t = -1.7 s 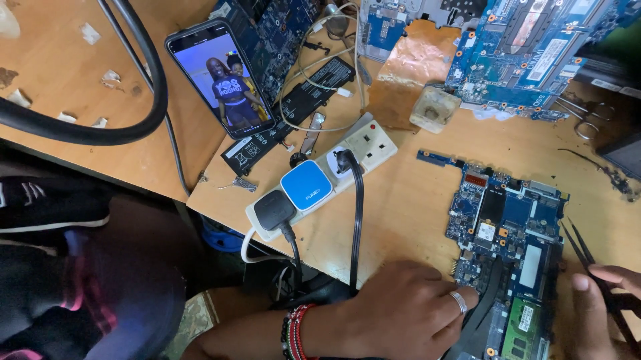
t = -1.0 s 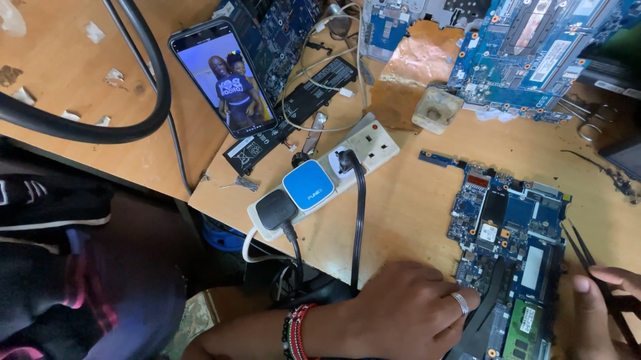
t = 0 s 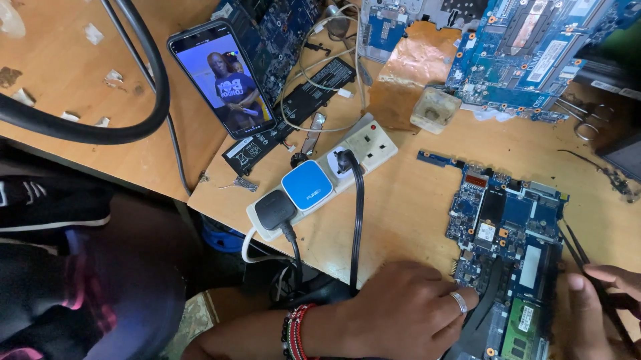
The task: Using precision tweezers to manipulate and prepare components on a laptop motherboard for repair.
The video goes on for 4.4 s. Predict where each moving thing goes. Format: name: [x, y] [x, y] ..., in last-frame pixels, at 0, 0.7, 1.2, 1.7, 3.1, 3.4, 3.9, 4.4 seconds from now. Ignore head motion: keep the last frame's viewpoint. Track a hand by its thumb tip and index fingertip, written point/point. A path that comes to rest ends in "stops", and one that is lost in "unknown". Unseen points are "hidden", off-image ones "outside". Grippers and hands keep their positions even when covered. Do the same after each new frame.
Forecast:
right hand: [564, 268]/[582, 270] [563, 271]/[581, 269] [567, 270]/[581, 267] [566, 268]/[581, 267] [565, 272]/[579, 266] [566, 271]/[580, 265] [584, 275]/[587, 270] [582, 279]/[591, 274]

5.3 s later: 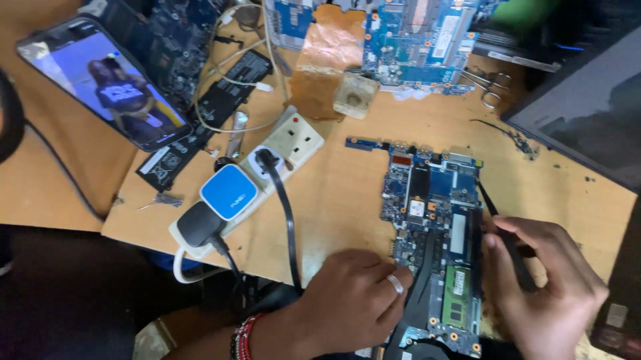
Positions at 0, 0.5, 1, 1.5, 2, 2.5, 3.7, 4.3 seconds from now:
black precision tweezers: [506, 238] [501, 233] [501, 233] [494, 239] [500, 249] [494, 245] [507, 246] [497, 242]
left hand: [405, 288]/[402, 285] [407, 288]/[403, 285] [409, 289]/[405, 285] [410, 291]/[406, 283] [409, 290]/[407, 282] [409, 293]/[411, 284] [418, 294]/[413, 289] [411, 293]/[410, 287]
right hand: [496, 230]/[498, 222] [487, 235]/[492, 217] [493, 234]/[498, 220] [483, 239]/[485, 225] [483, 241]/[487, 230] [488, 243]/[488, 236] [495, 244]/[492, 239] [487, 240]/[485, 231]

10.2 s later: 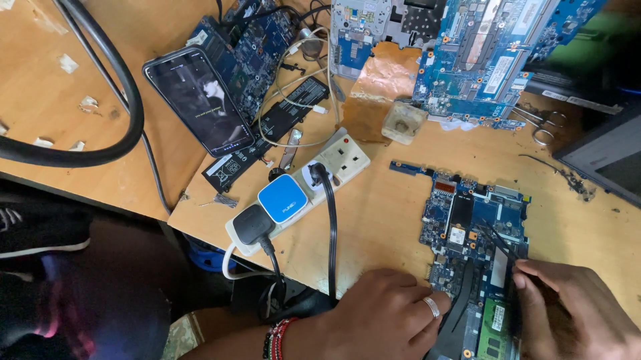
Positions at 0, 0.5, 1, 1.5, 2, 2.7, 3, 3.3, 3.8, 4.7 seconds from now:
black precision tweezers: [527, 273] [527, 273] [528, 273] [528, 273] [525, 271] [526, 269] [533, 271] [557, 266] [552, 259] [583, 254]
right hand: [519, 272]/[517, 261] [515, 272]/[517, 258] [517, 271]/[517, 259] [518, 272]/[518, 260] [518, 273]/[518, 259] [520, 271]/[518, 261] [528, 274]/[525, 266] [552, 266]/[547, 258] [547, 263]/[544, 256] [575, 252]/[573, 241]

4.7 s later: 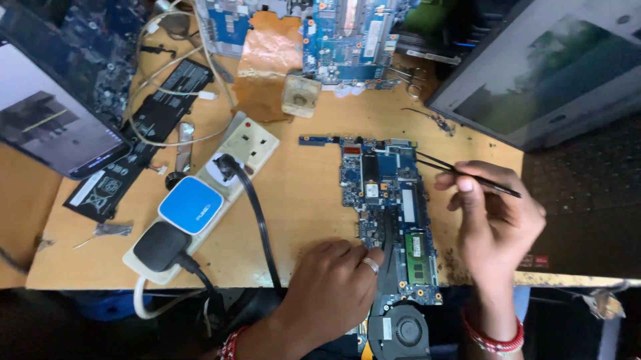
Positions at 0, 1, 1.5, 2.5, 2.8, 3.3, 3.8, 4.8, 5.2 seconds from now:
black precision tweezers: [469, 176] [437, 147] [435, 150] [428, 185] stops
left hand: [374, 270]/[379, 256] [383, 268]/[380, 261] [385, 269]/[379, 263] [381, 256]/[373, 262] [382, 257]/[375, 262] [382, 255]/[374, 263] [383, 256]/[375, 264] [370, 262]/[372, 264] [369, 266]/[373, 261]
right hand: [464, 176]/[460, 168] [419, 137]/[409, 131] [416, 142]/[408, 135] [391, 180]/[401, 180] [387, 180]/[396, 181] stops

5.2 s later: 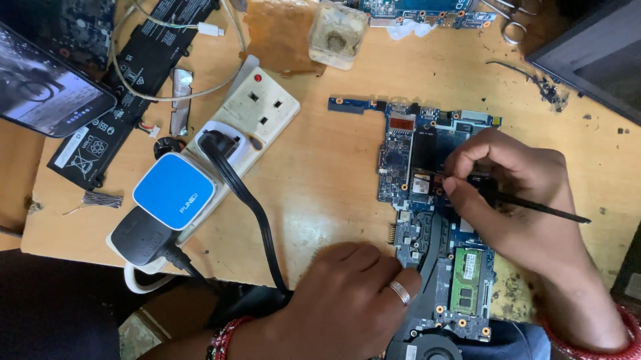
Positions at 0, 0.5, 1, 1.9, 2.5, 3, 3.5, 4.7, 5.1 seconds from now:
black precision tweezers: [503, 197] [500, 210] [499, 205] [542, 180] [521, 140] [512, 132] [561, 170] [602, 161] [577, 170]
left hand: [398, 289]/[405, 284] [400, 284]/[403, 288] [401, 282]/[402, 286] [417, 289]/[405, 279] unknown
right hand: [444, 179]/[458, 186] [436, 197]/[446, 202] [437, 190]/[449, 196] [493, 146]/[500, 169] [484, 127]/[492, 151] [474, 123]/[480, 139] [537, 141]/[541, 150] [579, 126]/[586, 117] [528, 147]/[532, 150]

